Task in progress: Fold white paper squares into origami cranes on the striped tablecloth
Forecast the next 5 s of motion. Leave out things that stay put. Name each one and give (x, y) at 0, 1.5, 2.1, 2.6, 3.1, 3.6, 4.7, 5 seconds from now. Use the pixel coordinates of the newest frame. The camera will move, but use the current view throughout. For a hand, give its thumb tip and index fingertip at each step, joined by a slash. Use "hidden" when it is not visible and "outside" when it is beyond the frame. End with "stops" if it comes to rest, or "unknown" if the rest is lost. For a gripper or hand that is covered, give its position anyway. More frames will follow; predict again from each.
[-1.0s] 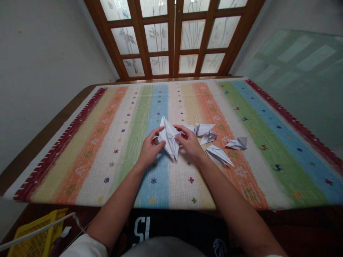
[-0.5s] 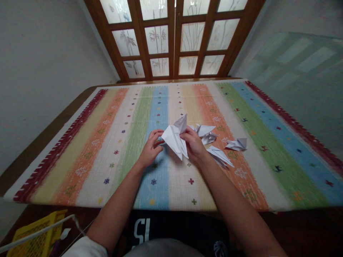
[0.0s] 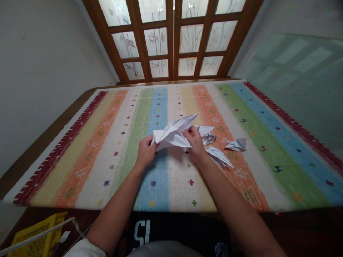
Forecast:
white origami paper crane: (174, 135) (160, 144) (156, 150) (155, 149) (155, 151) (119, 145) (113, 143) (113, 143)
white origami paper crane: hidden hidden (187, 135) (187, 135) (187, 135) (186, 133) (173, 140) (174, 139)
left hand: (162, 136)/(161, 143) (140, 144)/(142, 142) (153, 162)/(156, 145) (157, 156)/(156, 143) (159, 157)/(158, 143) (136, 143)/(133, 133) (172, 138)/(171, 133) (173, 140)/(171, 136)
right hand: (180, 130)/(181, 126) (181, 144)/(171, 137) (164, 153)/(153, 148) (156, 164)/(155, 147) (160, 155)/(157, 144) (183, 140)/(188, 127) (175, 137)/(175, 138) (176, 138)/(177, 127)

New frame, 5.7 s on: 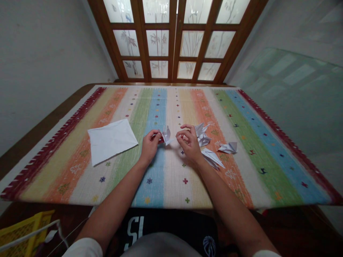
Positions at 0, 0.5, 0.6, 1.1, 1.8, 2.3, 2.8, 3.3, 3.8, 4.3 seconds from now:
white origami paper crane: (166, 137) (166, 140) (166, 141) (172, 144) (167, 139) (166, 141) (169, 141) (170, 141) (172, 143) (172, 143)
left hand: (163, 132)/(161, 136) (157, 131)/(158, 134) (157, 132)/(159, 134) (172, 145)/(171, 135) (164, 137)/(162, 133) (165, 139)/(161, 136) (171, 140)/(167, 141) (168, 143)/(167, 131) (173, 145)/(169, 140) (169, 143)/(163, 132)
right hand: (176, 136)/(175, 138) (170, 146)/(172, 141) (169, 150)/(169, 138) (170, 146)/(168, 134) (176, 141)/(177, 143) (166, 147)/(169, 143) (169, 141)/(171, 143) (170, 141)/(174, 141) (174, 141)/(176, 140) (175, 140)/(177, 138)

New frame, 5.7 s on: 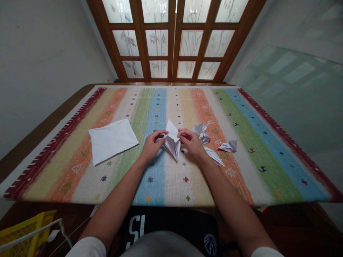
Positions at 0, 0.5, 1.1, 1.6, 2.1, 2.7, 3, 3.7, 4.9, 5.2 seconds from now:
left hand: (166, 138)/(168, 134) (171, 144)/(168, 133) (169, 139)/(161, 134) (173, 141)/(171, 135) (168, 137)/(168, 137) (164, 133)/(162, 135) unknown
right hand: (178, 138)/(178, 139) (173, 144)/(172, 131) (172, 139)/(175, 141) (173, 139)/(173, 140) (178, 133)/(175, 138) (176, 139)/(174, 132) (175, 138)/(175, 132) (179, 135)/(179, 125) (181, 134)/(183, 128) (182, 133)/(184, 130)

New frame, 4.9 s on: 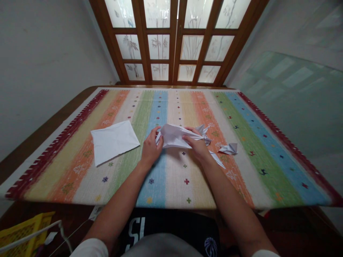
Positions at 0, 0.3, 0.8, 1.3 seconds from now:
white origami paper crane: (174, 136) (172, 138) (166, 141) (170, 142)
left hand: (161, 137)/(162, 129) (157, 134)/(158, 133) (146, 132)/(149, 136) (156, 142)/(157, 135)
right hand: (182, 136)/(184, 130) (183, 135)/(185, 133) (186, 138)/(190, 126) (182, 138)/(188, 126)

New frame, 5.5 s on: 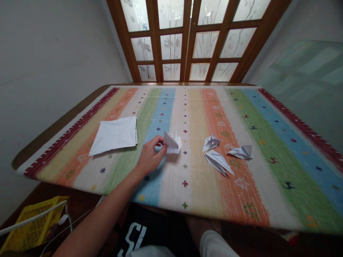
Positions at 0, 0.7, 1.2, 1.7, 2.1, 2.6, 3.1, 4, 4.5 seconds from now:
white origami paper crane: (172, 143) (151, 175) (160, 199) (154, 211) (149, 217) (154, 216) (175, 197) (179, 162) (179, 162)
left hand: (165, 145)/(167, 146) (144, 181)/(146, 179) (149, 204)/(154, 203) (143, 215)/(146, 216) (136, 222)/(139, 222) (140, 218)/(142, 219) (160, 204)/(166, 206) (175, 167)/(177, 165) (176, 162)/(176, 165)

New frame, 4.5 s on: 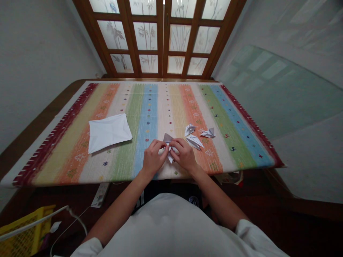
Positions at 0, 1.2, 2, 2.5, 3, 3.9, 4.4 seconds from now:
white origami paper crane: (169, 146) (170, 148) (162, 149) (162, 135) (162, 133) (163, 138) (164, 136)
left hand: (167, 146)/(167, 148) (151, 143)/(152, 148) (161, 142)/(159, 144) (161, 128)/(161, 128) (162, 131)/(158, 128) (165, 134)/(164, 130) (164, 134)/(164, 129)
right hand: (171, 148)/(167, 147) (170, 145)/(173, 144) (166, 147)/(165, 147) (163, 130)/(164, 130) (164, 123)/(165, 129) (168, 121)/(168, 127) (171, 119)/(172, 125)

